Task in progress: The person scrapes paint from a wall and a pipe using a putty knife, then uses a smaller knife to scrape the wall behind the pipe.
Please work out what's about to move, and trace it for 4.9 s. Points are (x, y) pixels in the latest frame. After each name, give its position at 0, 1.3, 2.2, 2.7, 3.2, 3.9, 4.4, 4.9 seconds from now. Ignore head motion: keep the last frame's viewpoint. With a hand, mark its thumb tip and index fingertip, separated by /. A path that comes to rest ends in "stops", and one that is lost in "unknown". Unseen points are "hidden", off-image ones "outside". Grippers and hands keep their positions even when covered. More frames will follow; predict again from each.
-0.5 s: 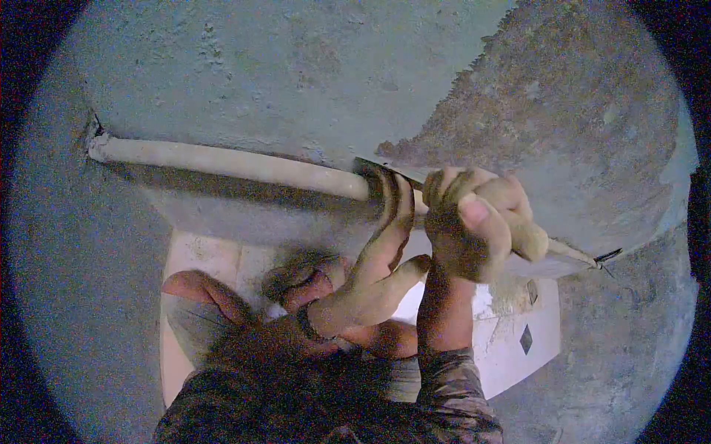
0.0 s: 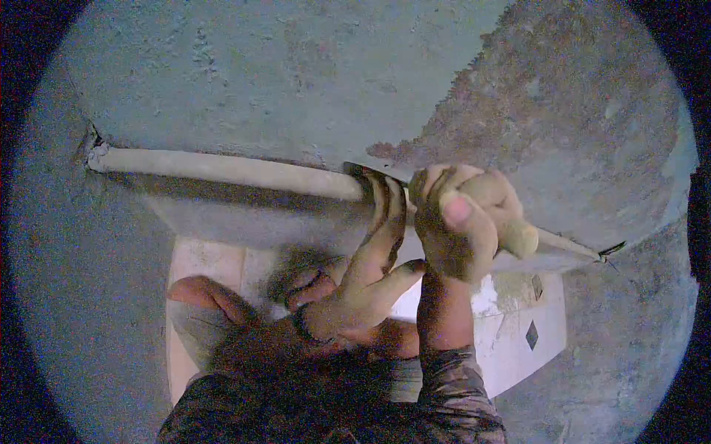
putty knife with wooden handle: (427, 193) (435, 208) (462, 204) (456, 202) (437, 204) (447, 203) (466, 212) (463, 207)
left hand: (422, 267)/(400, 190) (430, 288)/(422, 222) (444, 283)/(423, 200) (447, 286)/(425, 201) (437, 298)/(419, 209) (448, 301)/(428, 199) (451, 304)/(440, 209) (451, 307)/(443, 222)
right hand: (454, 213)/(470, 217) (445, 218)/(466, 230) (496, 241)/(499, 239) (469, 252)/(473, 239) (429, 254)/(443, 245) (458, 229)/(489, 249) (474, 253)/(490, 251) (465, 239)/(491, 240)

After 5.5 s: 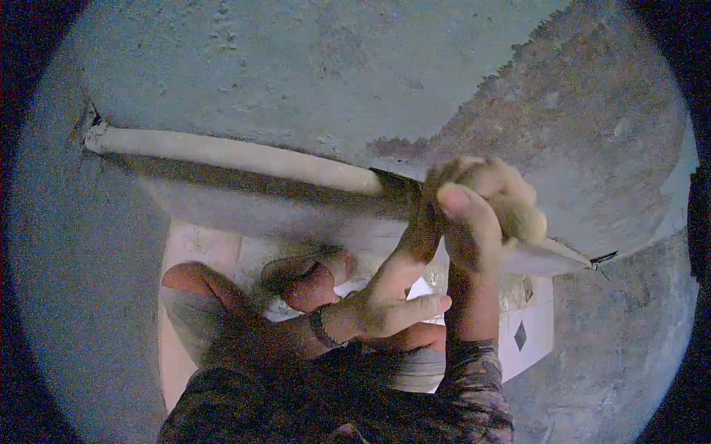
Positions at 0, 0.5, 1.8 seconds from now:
putty knife with wooden handle: (444, 193) (511, 280) (488, 274)
left hand: (448, 306)/(435, 204) (390, 249)/(416, 214) (390, 212)/(399, 159)
right hand: (449, 211)/(472, 218) (543, 319)/(537, 315) (525, 285)/(512, 289)

